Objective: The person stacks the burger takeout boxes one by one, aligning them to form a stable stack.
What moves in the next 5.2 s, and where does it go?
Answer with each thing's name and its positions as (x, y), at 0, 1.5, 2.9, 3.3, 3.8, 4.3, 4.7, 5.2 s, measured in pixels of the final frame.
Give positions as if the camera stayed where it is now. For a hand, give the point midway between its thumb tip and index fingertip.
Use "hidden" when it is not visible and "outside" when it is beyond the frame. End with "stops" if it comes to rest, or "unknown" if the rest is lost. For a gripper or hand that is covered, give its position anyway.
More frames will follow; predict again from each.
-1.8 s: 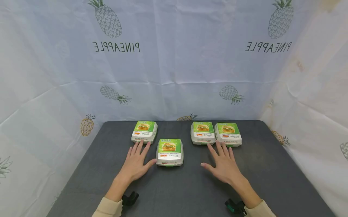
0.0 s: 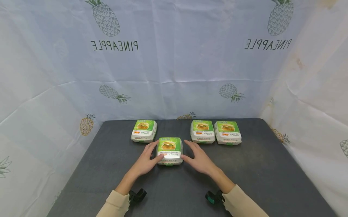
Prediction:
green and white burger box: (170, 151) (176, 152) (186, 159) stops
left hand: (160, 149) (169, 151) (179, 158) (181, 157) stops
right hand: (183, 149) (185, 150) (196, 158) (198, 157) (201, 156) (212, 146) (221, 137) (232, 130)

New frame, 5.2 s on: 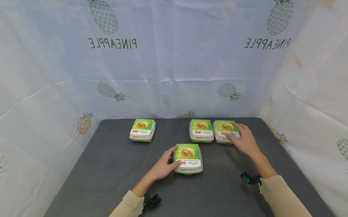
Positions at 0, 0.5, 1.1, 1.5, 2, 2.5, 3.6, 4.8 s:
green and white burger box: (226, 131) (226, 131) (226, 131) (226, 131) (227, 129) (227, 128) (216, 130) (204, 142)
right hand: (231, 129) (234, 130) (233, 133) (233, 132) (235, 130) (235, 129) (225, 133) (212, 145)

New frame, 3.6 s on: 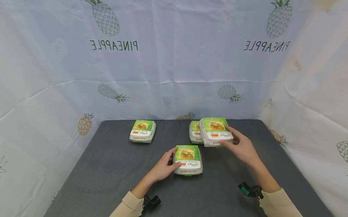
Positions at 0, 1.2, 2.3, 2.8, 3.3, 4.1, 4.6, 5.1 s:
green and white burger box: (216, 131) (203, 143) (201, 145) (199, 145) (193, 145) (189, 149) stops
left hand: (179, 157) (179, 157) (189, 150) (190, 147) (184, 147) (178, 150) stops
right hand: (225, 134) (211, 146) (208, 148) (207, 148) (205, 147) (200, 150) (200, 152) (203, 151)

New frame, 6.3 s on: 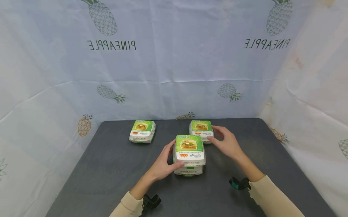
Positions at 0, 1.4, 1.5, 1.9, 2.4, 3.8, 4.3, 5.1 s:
green and white burger box: (202, 131) (201, 131) (201, 131) (202, 131) (205, 129) (208, 118) (208, 120) (205, 127)
right hand: (211, 133) (208, 132) (208, 132) (209, 131) (212, 129) (218, 119) (218, 121) (216, 128)

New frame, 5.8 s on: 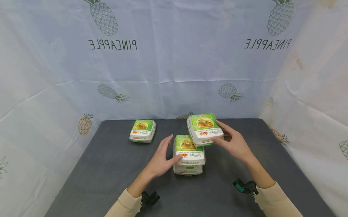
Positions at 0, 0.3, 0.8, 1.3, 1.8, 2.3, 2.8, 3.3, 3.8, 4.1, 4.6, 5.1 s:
green and white burger box: (205, 129) (205, 129) (204, 129) (204, 130) (201, 131) (194, 132) (192, 136) stops
left hand: (177, 146) (182, 139) (193, 133) (193, 132) (190, 132) (183, 133) (179, 136) (177, 139) (177, 140) (175, 140) (163, 136) (147, 130)
right hand: (216, 130) (215, 130) (215, 131) (214, 132) (212, 133) (208, 134) (204, 137) (203, 139) stops

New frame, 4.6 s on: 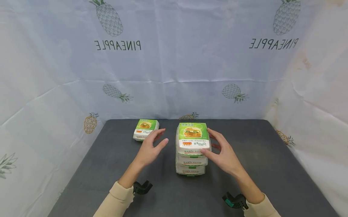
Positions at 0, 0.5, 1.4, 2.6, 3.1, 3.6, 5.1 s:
green and white burger box: (146, 130) (146, 130) (146, 130) (147, 130) (147, 130) (147, 129) (155, 119)
left hand: (166, 136) (150, 130) (138, 128) (140, 131) (141, 131) (141, 129) (148, 120)

